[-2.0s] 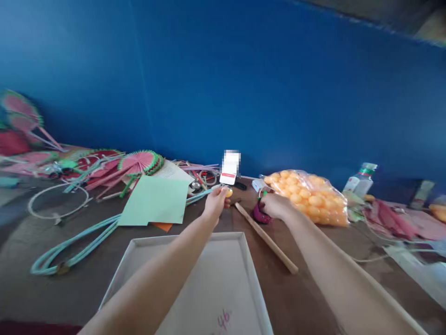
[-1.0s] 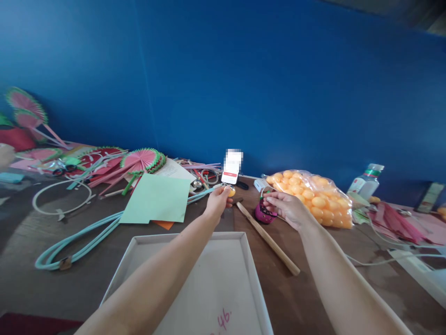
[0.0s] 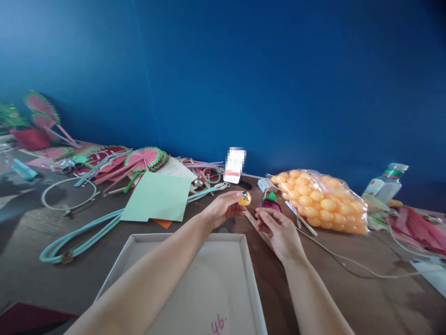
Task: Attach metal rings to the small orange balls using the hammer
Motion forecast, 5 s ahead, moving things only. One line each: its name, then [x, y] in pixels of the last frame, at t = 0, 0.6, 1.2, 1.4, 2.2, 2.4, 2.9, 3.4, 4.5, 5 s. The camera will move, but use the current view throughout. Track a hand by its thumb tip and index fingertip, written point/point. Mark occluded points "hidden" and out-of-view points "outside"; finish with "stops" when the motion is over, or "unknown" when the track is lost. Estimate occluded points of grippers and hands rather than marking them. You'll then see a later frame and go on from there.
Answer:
small orange ball with metal fitting: [245, 198] [247, 202] [248, 204] [250, 206] stops
left hand: [243, 193]/[248, 195] [247, 199]/[252, 198] [249, 200]/[252, 201] [250, 202]/[254, 203] stops

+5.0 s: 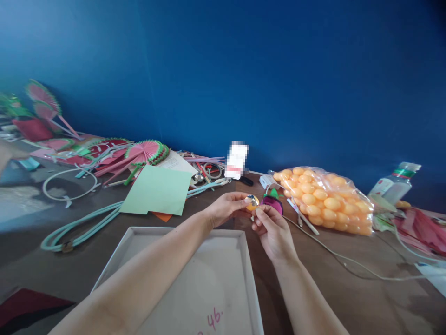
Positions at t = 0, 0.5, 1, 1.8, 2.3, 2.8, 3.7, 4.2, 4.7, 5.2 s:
small orange ball with metal fitting: [252, 203] [252, 203] [252, 202] [253, 203] [252, 201] [253, 203] [252, 203] [252, 205] [232, 191] [228, 185]
left hand: [252, 199]/[258, 200] [252, 199]/[258, 200] [254, 200]/[258, 199] [254, 201]/[259, 200] [253, 197]/[258, 199] [254, 200]/[260, 201] [254, 199]/[259, 202] [255, 203]/[257, 208] [231, 184]/[232, 187] [224, 181]/[226, 183]
right hand: [259, 210]/[259, 211] [258, 210]/[259, 211] [260, 210]/[260, 210] [259, 208]/[261, 210] [259, 209]/[260, 210] [259, 209]/[259, 212] [263, 208]/[257, 215] [255, 210]/[256, 216] [255, 226]/[257, 220] [258, 226]/[258, 220]

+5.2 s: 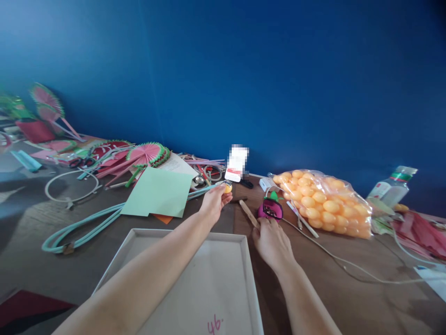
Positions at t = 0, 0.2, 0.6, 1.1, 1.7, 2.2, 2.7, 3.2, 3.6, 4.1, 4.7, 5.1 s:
small orange ball with metal fitting: [228, 188] [224, 186] [227, 188] [227, 188] [225, 186] [222, 185] [230, 188] [236, 191] [236, 191] [237, 191] [238, 191] [243, 195]
wooden-handled hammer: [252, 217] [254, 211] [252, 206] [248, 206] [253, 207] [251, 220] [261, 241] stops
left hand: [224, 184]/[226, 186] [221, 182]/[223, 184] [224, 183]/[226, 185] [224, 183]/[226, 185] [222, 182]/[223, 184] [219, 180]/[220, 182] [229, 183]/[229, 185] [234, 185]/[235, 188] [235, 186]/[237, 188] [235, 186]/[237, 189] [235, 186]/[240, 190] [241, 192]/[244, 191]
right hand: [258, 228]/[257, 223] [259, 221]/[257, 220] [256, 217]/[255, 221] [254, 219]/[253, 218] [258, 217]/[258, 218] [254, 228]/[257, 225] [276, 209]/[274, 206] [270, 207]/[268, 209] [270, 206]/[269, 201] [268, 208]/[267, 207] [260, 201]/[261, 199] [260, 204]/[259, 202]

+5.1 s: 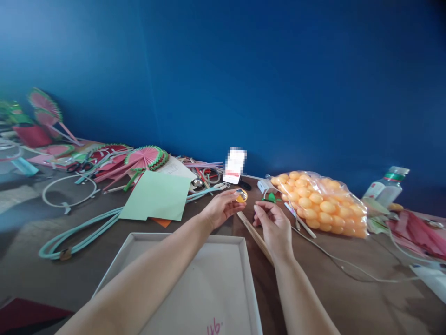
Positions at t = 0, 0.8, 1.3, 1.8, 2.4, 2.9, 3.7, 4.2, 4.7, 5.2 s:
small orange ball with metal fitting: [241, 196] [244, 198] [245, 199] [247, 202] [249, 204] stops
left hand: [239, 194]/[242, 192] [241, 195]/[246, 194] [242, 196]/[248, 194] [247, 200]/[251, 198] [252, 209]/[251, 200] [252, 209]/[251, 200] stops

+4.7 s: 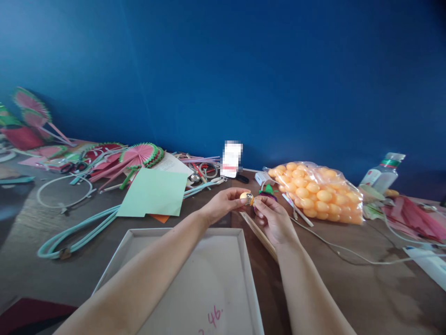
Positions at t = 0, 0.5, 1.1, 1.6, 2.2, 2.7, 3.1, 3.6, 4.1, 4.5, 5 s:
small orange ball with metal fitting: [246, 198] [246, 198] [247, 198] [247, 199] [246, 200] [246, 199] [247, 198] [246, 198] [233, 189] [224, 183] [221, 182]
wooden-handled hammer: [260, 234] [260, 234] [260, 234] [260, 234] [260, 234] [260, 234] [260, 234] [260, 234] [243, 214] [244, 211] [244, 196]
left hand: [250, 200]/[252, 193] [250, 200]/[252, 193] [249, 200]/[252, 193] [249, 201]/[252, 194] [249, 202]/[252, 196] [248, 199]/[254, 194] [248, 199]/[254, 192] [249, 200]/[253, 193] [232, 184]/[233, 185] [223, 180]/[222, 180] [223, 180]/[223, 179]
right hand: [257, 200]/[256, 203] [256, 200]/[257, 203] [257, 201]/[257, 203] [256, 201]/[256, 204] [254, 203]/[256, 205] [256, 200]/[257, 205] [255, 203]/[258, 202] [252, 202]/[256, 202] [246, 223]/[250, 216] [249, 218]/[250, 219] [248, 205]/[250, 211]

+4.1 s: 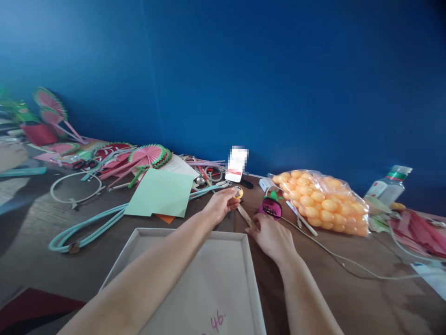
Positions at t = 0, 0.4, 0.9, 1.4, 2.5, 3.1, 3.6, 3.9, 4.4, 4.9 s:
small orange ball with metal fitting: [238, 194] [230, 188] [226, 186] [228, 187] [218, 185] [223, 186] [226, 187] stops
wooden-handled hammer: [248, 220] [248, 216] [251, 201] [250, 202] [252, 215] [262, 238] stops
left hand: [237, 188]/[238, 190] [228, 184]/[228, 184] [229, 184]/[228, 184] [231, 184]/[230, 182] [222, 182]/[220, 181] [228, 184]/[226, 183] [232, 185]/[230, 184] [234, 186]/[233, 185] [235, 187]/[234, 187] [236, 188]/[235, 189]
right hand: [250, 228]/[254, 222] [253, 224]/[254, 225] [253, 211]/[255, 216] [253, 212]/[255, 216] [257, 224]/[259, 220] [268, 211]/[266, 211] [274, 203]/[270, 204] [269, 206]/[267, 203] [270, 206]/[267, 205] [270, 207]/[267, 207]

